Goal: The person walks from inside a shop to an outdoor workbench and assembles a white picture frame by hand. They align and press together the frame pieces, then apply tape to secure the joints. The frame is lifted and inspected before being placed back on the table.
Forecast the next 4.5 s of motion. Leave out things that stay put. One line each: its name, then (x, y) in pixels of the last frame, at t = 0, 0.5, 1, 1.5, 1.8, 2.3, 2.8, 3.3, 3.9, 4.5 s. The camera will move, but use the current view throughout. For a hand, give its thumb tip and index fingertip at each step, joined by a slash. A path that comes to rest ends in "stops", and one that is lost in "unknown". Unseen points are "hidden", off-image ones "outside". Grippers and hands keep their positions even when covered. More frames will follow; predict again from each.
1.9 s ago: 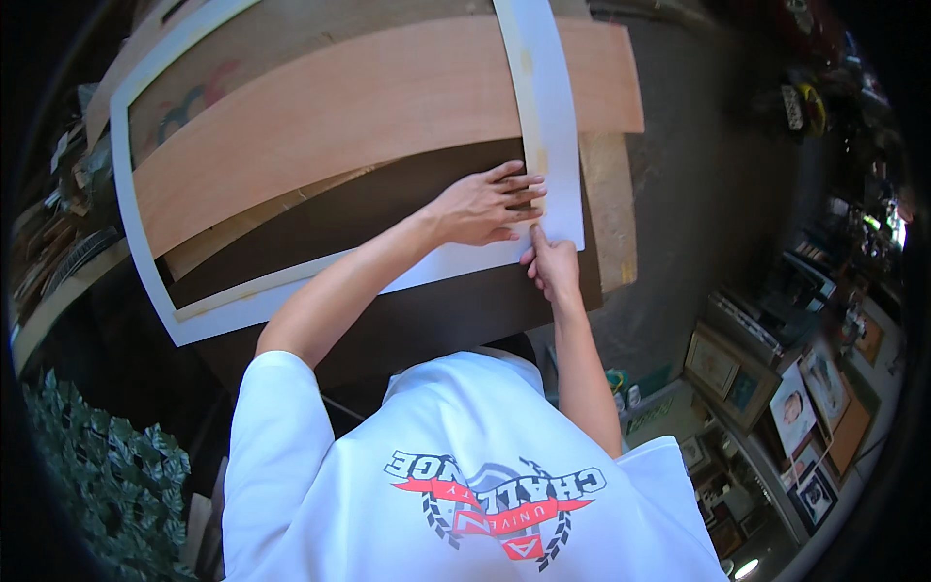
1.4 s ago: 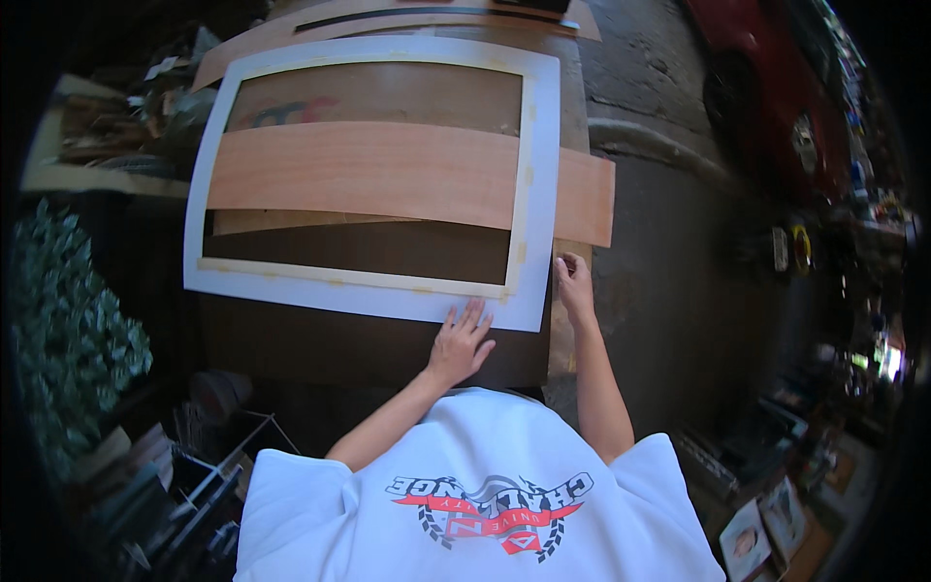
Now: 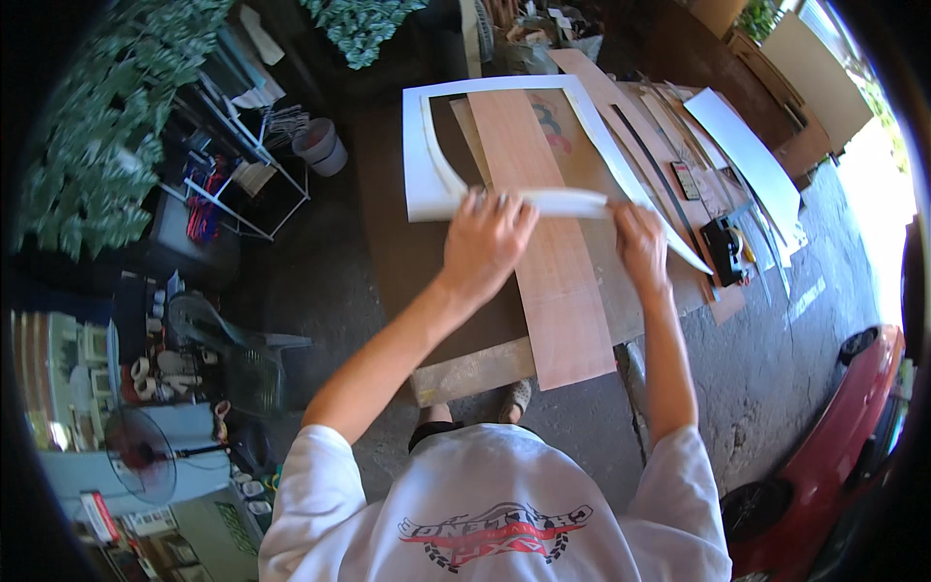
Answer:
white rectangular picture frame mat: (527, 157) (545, 4) outside outside outside outside outside outside (568, 14) (601, 123)
left hand: (520, 220)/(524, 207) (507, 363)/(498, 354) (501, 348)/(497, 347) (507, 288)/(499, 279) (513, 281)/(511, 264) (520, 247)/(518, 244) (451, 217)/(476, 212) (390, 196)/(403, 188) (319, 218)/(320, 206) (279, 185)/(283, 178)
right hand: (622, 219)/(613, 211) outside unknown

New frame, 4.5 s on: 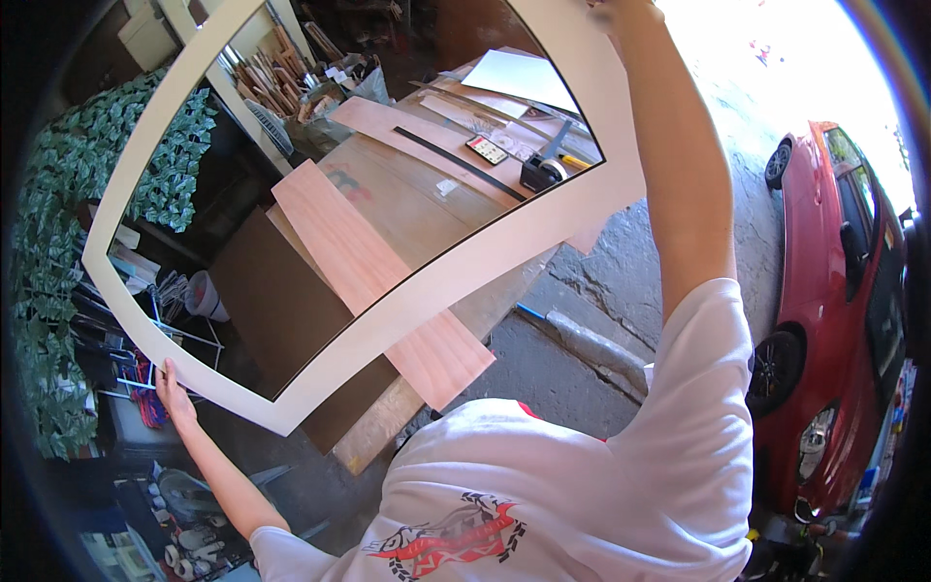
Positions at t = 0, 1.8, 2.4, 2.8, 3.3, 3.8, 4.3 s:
white rectangular picture frame mat: (349, 167) (341, 249) (351, 291) (379, 284) (373, 273) (357, 268) (358, 304)
left hand: (164, 359)/(166, 352) (321, 111)/(327, 73) (308, 486)/(313, 486) (326, 447)/(322, 455) (325, 442)/(323, 455) (283, 433)/(281, 434) (242, 395)/(237, 397)
right hand: outside (341, 429)/(336, 423) (449, 352)/(444, 350) (506, 189)/(514, 185) (498, 187)/(507, 168) (507, 152)/(512, 149) (577, 272)/(580, 275)

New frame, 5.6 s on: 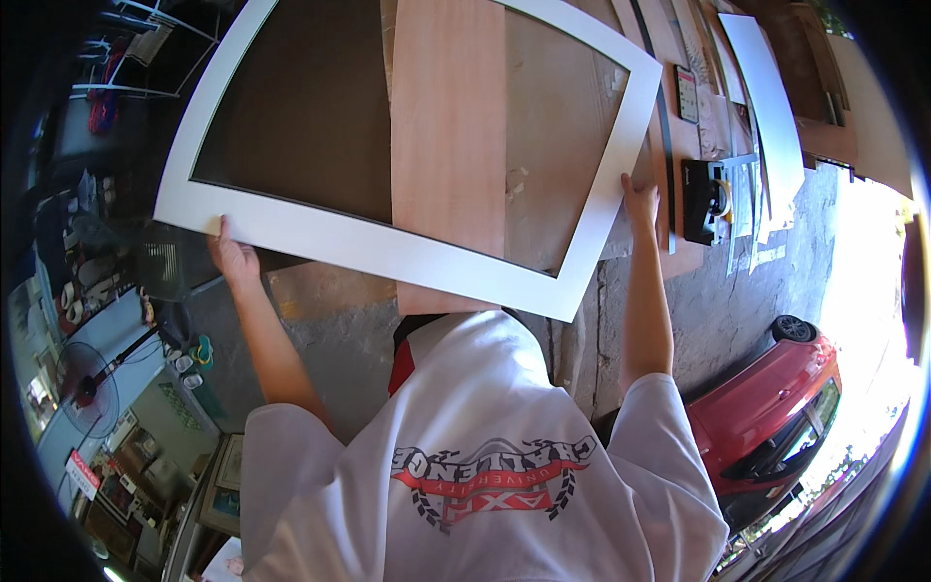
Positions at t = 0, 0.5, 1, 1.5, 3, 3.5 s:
white rectangular picture frame mat: (425, 116) (430, 119) (442, 134) (423, 119) (445, 132) (434, 123)
left hand: (230, 215)/(225, 209) (381, 260)/(374, 261) (397, 271)/(373, 266) (361, 262)/(330, 256) (320, 330)/(320, 329) (291, 348)/(289, 346)
right hand: (618, 176)/(636, 188) (609, 168)/(638, 174) (600, 47)/(612, 28) (604, 16)/(607, 3) (621, 221)/(621, 218) (666, 215)/(676, 211)

